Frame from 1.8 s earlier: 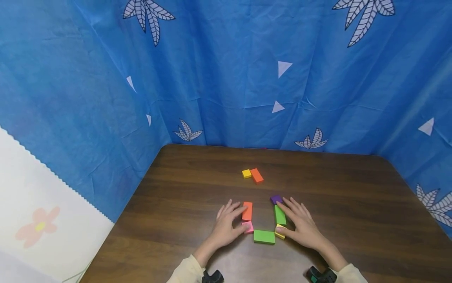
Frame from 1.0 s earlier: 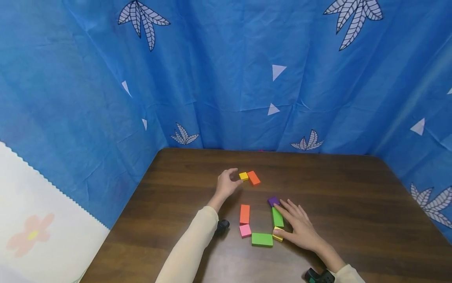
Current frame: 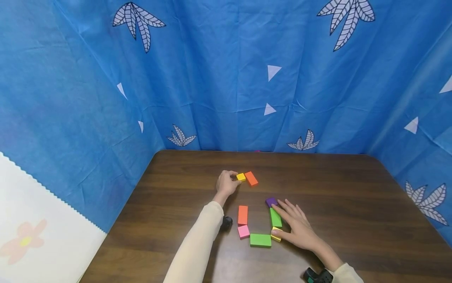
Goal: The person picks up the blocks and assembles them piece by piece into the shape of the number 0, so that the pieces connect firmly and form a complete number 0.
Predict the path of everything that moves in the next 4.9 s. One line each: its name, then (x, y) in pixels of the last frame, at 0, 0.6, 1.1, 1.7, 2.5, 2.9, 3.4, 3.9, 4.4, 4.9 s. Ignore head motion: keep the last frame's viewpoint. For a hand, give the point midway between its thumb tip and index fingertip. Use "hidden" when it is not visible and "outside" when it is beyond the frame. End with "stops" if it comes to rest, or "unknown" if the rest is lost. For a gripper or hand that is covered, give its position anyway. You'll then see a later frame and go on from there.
small yellow cube block: (241, 178) (240, 183) (244, 195) (245, 200) stops
left hand: (239, 179) (238, 185) (242, 196) (242, 201) (242, 201) (240, 199) (244, 197) (246, 213) (246, 217) unknown

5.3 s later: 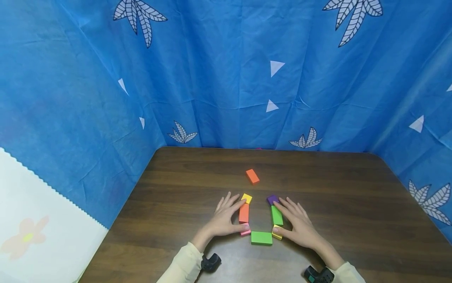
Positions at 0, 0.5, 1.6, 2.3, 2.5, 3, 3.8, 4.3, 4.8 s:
orange rectangular block: (253, 176) (253, 176) (252, 176) (253, 178) (256, 180) (259, 186) (259, 191) stops
right hand: (273, 218) (276, 200) (252, 180) (257, 181) (260, 183) (264, 189) (263, 194) (262, 196) (259, 194)

